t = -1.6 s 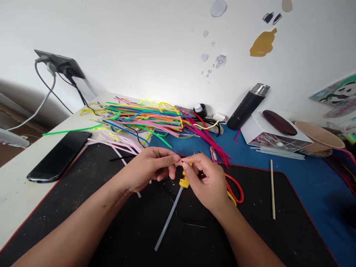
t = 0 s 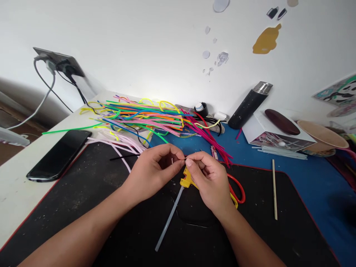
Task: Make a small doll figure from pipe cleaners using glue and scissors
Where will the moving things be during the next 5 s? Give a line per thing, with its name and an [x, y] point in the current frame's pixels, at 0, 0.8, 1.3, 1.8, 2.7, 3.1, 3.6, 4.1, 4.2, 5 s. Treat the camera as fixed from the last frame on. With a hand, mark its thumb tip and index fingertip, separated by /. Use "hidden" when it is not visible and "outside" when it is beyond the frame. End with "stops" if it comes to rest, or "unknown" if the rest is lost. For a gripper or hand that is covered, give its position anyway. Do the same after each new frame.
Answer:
left hand: [185, 161]/[183, 162] [191, 164]/[183, 164] [193, 167]/[182, 167] [192, 165]/[181, 164] [192, 166]/[182, 164] [192, 163]/[184, 163] [190, 164]/[185, 160] [190, 164]/[186, 164] [191, 164]/[185, 163] [194, 167]/[185, 166]

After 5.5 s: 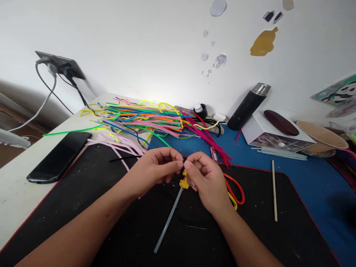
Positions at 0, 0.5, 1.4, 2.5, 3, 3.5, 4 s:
small black pipe cleaner piece: [184, 161] [184, 162] [181, 164] [180, 164] [179, 165] stops
left hand: [188, 163]/[181, 165] [185, 164]/[179, 167] [184, 166]/[179, 169] [183, 167]/[177, 169] [183, 167]/[177, 168] [179, 171]/[175, 170] [178, 171]/[175, 171]
right hand: [185, 161]/[187, 168] [184, 163]/[183, 161] [183, 167]/[181, 167] [184, 168]/[181, 167] stops

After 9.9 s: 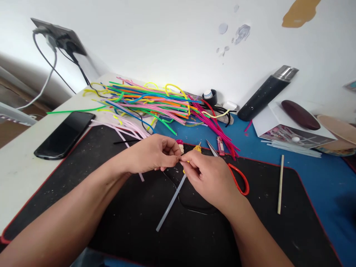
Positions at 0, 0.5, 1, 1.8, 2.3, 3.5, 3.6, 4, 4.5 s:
small black pipe cleaner piece: [180, 159] [182, 157] [185, 153] [188, 149] stops
left hand: [178, 163]/[177, 162] [180, 162]/[178, 161] [188, 158]/[182, 159] [190, 153]/[185, 154] [192, 153]/[186, 154] [196, 154]/[189, 153] [196, 155]/[189, 153] [199, 153]/[189, 155] [199, 152]/[189, 154]
right hand: [186, 162]/[184, 165] [187, 159]/[183, 161] [187, 156]/[187, 156] [189, 152]/[191, 155] [189, 150]/[193, 155] [197, 145]/[194, 154] [195, 145]/[195, 153] [193, 147]/[195, 154] [192, 147]/[195, 153]

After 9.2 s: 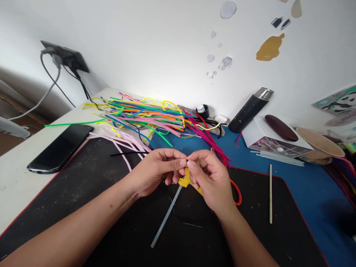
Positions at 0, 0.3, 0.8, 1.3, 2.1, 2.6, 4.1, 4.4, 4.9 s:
small black pipe cleaner piece: [187, 159] [187, 159] [187, 160] [187, 159] [188, 159] [187, 160] [195, 155] hidden hidden
left hand: [190, 161]/[186, 166] [191, 160]/[186, 166] [191, 160]/[185, 168] [192, 161]/[185, 168] [193, 160]/[185, 169] [193, 160]/[184, 171] [187, 153]/[176, 166] [171, 170]/[174, 171] [165, 179]/[168, 183]
right hand: [188, 160]/[189, 162] [189, 160]/[189, 163] [188, 160]/[188, 162] [189, 159]/[188, 162] [191, 159]/[189, 162] [191, 159]/[188, 163] [196, 152]/[196, 156] [202, 151]/[197, 161] [199, 151]/[195, 161]

